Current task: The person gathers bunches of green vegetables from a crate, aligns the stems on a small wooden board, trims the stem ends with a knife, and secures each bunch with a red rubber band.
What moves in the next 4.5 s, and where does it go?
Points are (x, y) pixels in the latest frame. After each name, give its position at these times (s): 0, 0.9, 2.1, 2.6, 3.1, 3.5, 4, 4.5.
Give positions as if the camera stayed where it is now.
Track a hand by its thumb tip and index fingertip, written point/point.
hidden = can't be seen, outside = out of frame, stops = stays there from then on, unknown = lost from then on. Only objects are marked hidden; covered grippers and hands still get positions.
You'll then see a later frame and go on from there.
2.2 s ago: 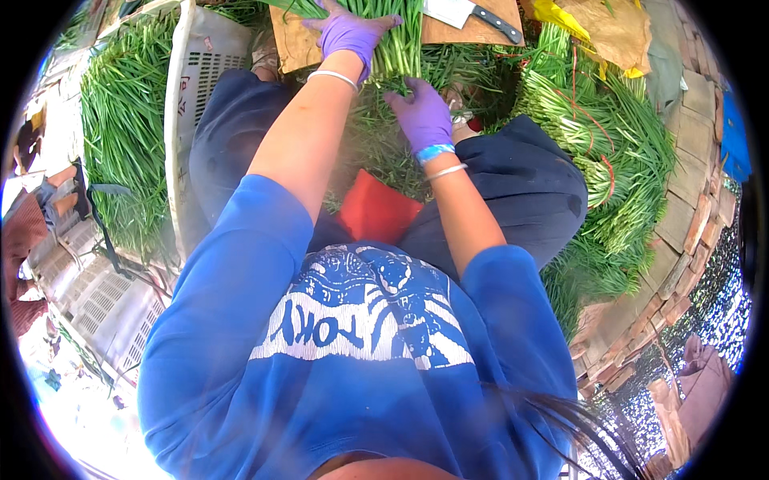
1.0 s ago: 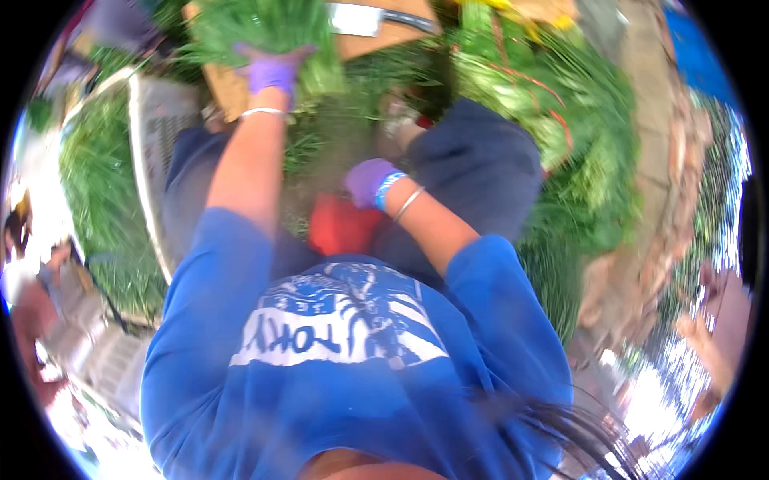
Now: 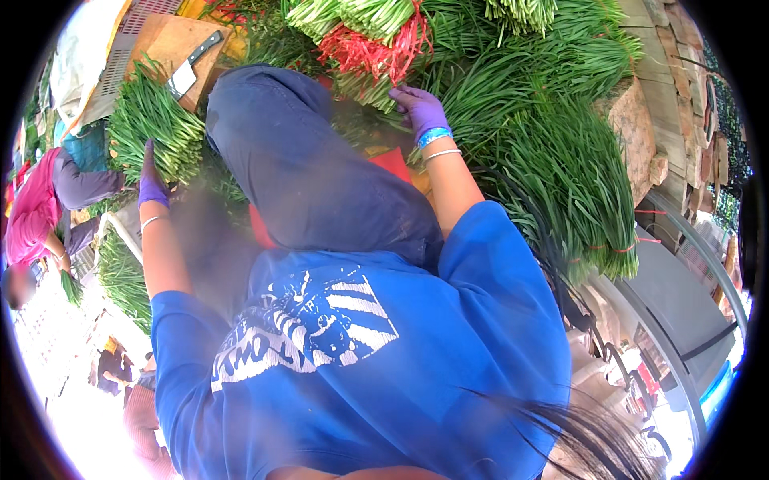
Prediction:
bunch of green chives: (156, 126) (160, 145) stops
red tie band: hidden hidden (237, 191) (211, 136) (190, 82) (196, 76) hidden hidden
left hand: (154, 139)/(156, 163) (171, 224)/(148, 213) (223, 224)/(223, 226) (182, 170)/(179, 173) (174, 158)/(173, 159) (180, 174)/(182, 174) (187, 132)/(181, 135) (242, 248)/(237, 249)
right hand: (393, 90)/(394, 90) (376, 78)/(364, 83) (260, 145)/(260, 157) (265, 105)/(267, 97) (196, 76)/(207, 69) (185, 87)/(180, 81) (180, 97)/(180, 89) (188, 78)/(193, 73)

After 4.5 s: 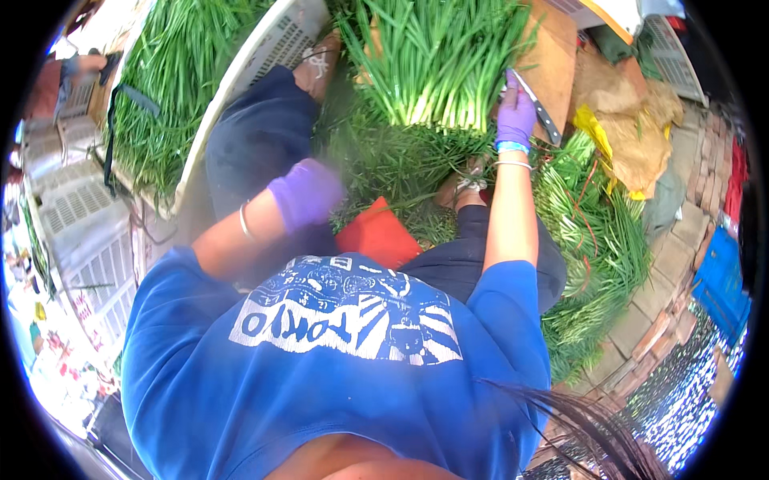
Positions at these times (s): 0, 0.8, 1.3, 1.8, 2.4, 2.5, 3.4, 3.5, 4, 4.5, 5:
bunch of green chives: (439, 58) (457, 46) (459, 53) (445, 55) (459, 45) (456, 48) (453, 49) (449, 54) (450, 38) (447, 30) (453, 36)
red tie band: hidden hidden hidden hidden hidden hidden hidden hidden (424, 68) (409, 55) (417, 57)
left hand: (336, 203)/(329, 194) (398, 52)/(408, 71) (410, 58)/(367, 39) (358, 40)/(324, 25) (400, 51)/(414, 53) (411, 51)/(414, 52) (398, 52)/(397, 51) (396, 55)/(394, 52) (422, 46)/(415, 44) (409, 54)/(406, 53) (417, 61)/(408, 40)
right hand: (513, 83)/(510, 76) (523, 89)/(515, 80) (518, 81)/(517, 67) (519, 87)/(516, 73) (520, 88)/(514, 75) (519, 87)/(514, 75) (508, 73)/(506, 56) (501, 74)/(498, 57) (430, 63)/(419, 36) (425, 56)/(434, 33) (431, 57)/(441, 30)

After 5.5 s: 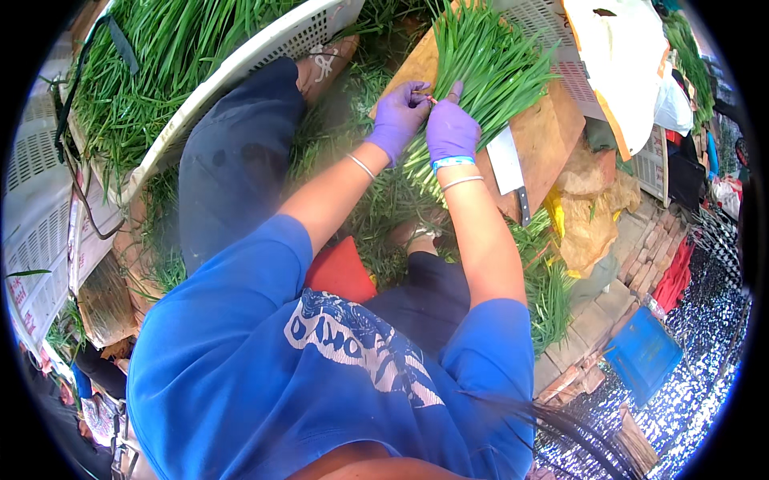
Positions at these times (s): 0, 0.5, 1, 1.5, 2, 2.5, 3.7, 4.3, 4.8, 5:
left hand: (433, 103)/(428, 87) (422, 103)/(427, 81) (430, 95)/(435, 87) (433, 99)/(435, 90) (436, 89)/(431, 80) (410, 84)/(418, 74) (439, 102)/(443, 100) stops
right hand: (441, 108)/(468, 87) (436, 108)/(464, 86) (441, 109)/(463, 87) (443, 119)/(465, 91) (440, 100)/(444, 74) (429, 95)/(441, 80) (449, 109)/(465, 84) (455, 112)/(460, 84) stops

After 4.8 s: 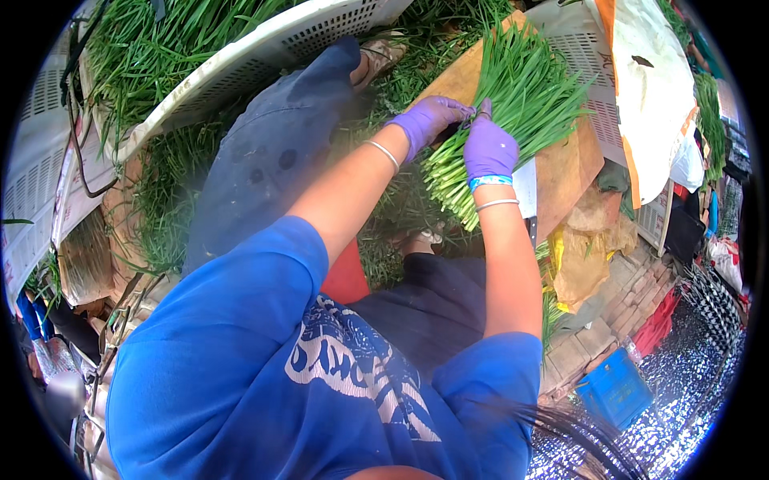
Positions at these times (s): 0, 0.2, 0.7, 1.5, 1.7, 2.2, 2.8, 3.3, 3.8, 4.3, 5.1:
left hand: (471, 118)/(476, 116) (470, 120)/(476, 118) (472, 117)/(475, 119) (413, 120)/(412, 103) (439, 98)/(444, 90) (456, 106)/(449, 106) (452, 108)/(454, 110) (460, 115)/(456, 111) (461, 118)/(456, 112) (459, 122)/(453, 124) (463, 122)/(453, 121)
right hand: (483, 130)/(493, 102) (484, 131)/(493, 101) (482, 128)/(490, 100) (477, 111)/(487, 94) (471, 116)/(481, 96) (474, 119)/(480, 93) (476, 122)/(480, 94) stops

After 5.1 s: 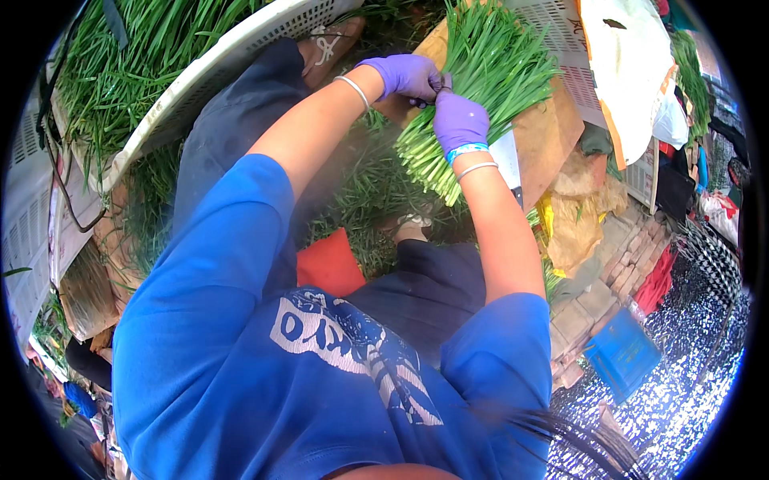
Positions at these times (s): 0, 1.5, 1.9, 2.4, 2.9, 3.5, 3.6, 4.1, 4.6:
bunch of green chives: (481, 91) (468, 101) (466, 103) (457, 103) (454, 76) (455, 81) (456, 81) (449, 82) (448, 80)
red tie band: hidden (428, 93) (428, 92) (443, 109) (419, 88) (427, 99) (427, 94) stops
left hand: (437, 102)/(426, 103) (419, 91)/(425, 95) (424, 100)/(423, 99) (424, 84)/(418, 90) outside (409, 86)/(399, 80) (422, 80)/(408, 84) (405, 92)/(395, 76) (398, 94)/(389, 92)
right hand: (448, 100)/(451, 78) (439, 96)/(439, 96) (437, 98)/(436, 92) (475, 104)/(521, 115) (418, 92)/(501, 117) (418, 101)/(495, 115) (415, 101)/(493, 114) (412, 100)/(494, 106) (420, 105)/(490, 101)

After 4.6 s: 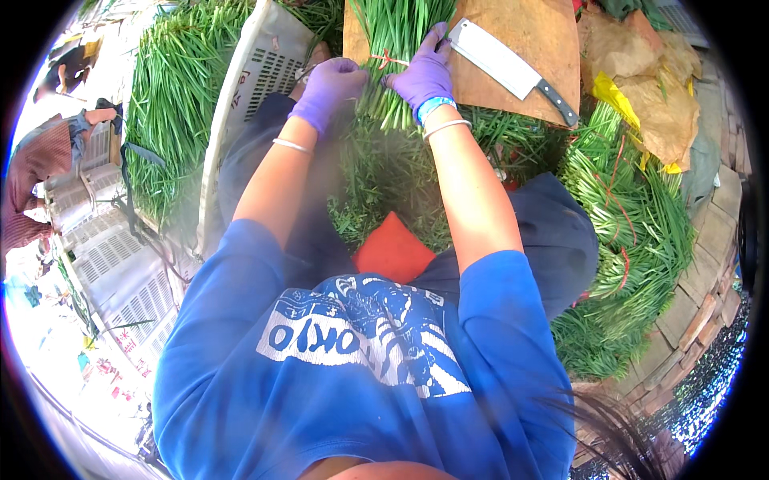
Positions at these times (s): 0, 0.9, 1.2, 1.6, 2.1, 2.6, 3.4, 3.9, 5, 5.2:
bunch of green chives: (396, 38) (399, 21) (402, 18) (402, 21) (410, 65) (516, 114) outside (380, 10) (421, 18) (418, 19)
red tie band: (388, 59) (387, 62) (389, 63) (387, 64) (396, 102) (472, 217) hidden hidden (401, 66) (400, 70)
left hand: (371, 80)/(364, 83) (386, 31)/(375, 32) (387, 30)/(376, 26) (374, 22)/(369, 22) (373, 71)/(386, 78) (510, 250)/(490, 153) (467, 61)/(460, 10) (394, 41)/(408, 33) (417, 103)/(363, 36) (419, 93)/(361, 43)
right hand: (396, 74)/(449, 25) (389, 80)/(448, 29) (387, 79)/(446, 29) (386, 80)/(445, 29) (422, 106)/(436, 76) (503, 213)/(523, 157) (497, 82)/(509, 36) (419, 46)/(422, 19) (403, 65)/(395, 53) (399, 67)/(394, 72)

